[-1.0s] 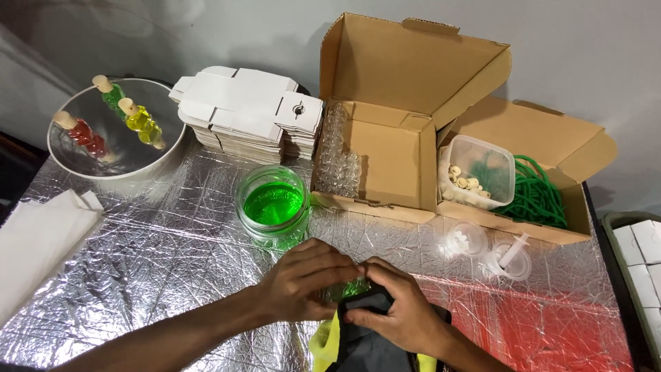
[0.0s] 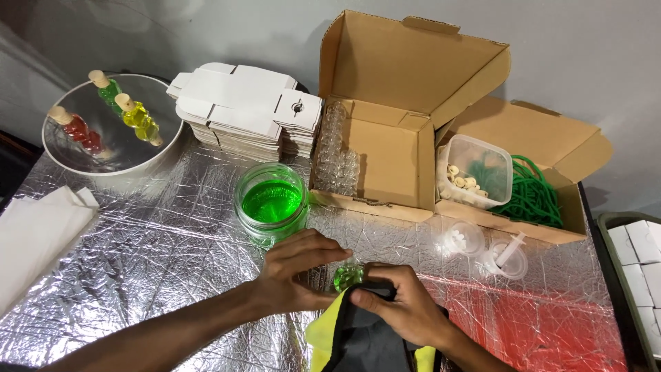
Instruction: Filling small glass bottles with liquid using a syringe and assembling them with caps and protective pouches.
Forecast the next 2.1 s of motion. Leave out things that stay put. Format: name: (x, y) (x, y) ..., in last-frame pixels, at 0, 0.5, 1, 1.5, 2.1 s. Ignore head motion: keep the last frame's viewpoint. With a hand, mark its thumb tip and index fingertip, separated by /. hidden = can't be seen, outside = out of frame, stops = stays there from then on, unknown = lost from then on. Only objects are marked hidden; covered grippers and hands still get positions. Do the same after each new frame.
black and yellow cloth: (366, 337) (368, 338) (369, 338) (369, 341) (367, 354)
left hand: (349, 290)/(347, 256) (344, 289)/(351, 263) (332, 288)/(354, 273) (354, 303)/(348, 256) (354, 291)/(360, 270)
right hand: (350, 293)/(341, 288) (348, 294)/(345, 290) (349, 292)/(363, 299) (351, 301)/(344, 295) (346, 305)/(346, 297)

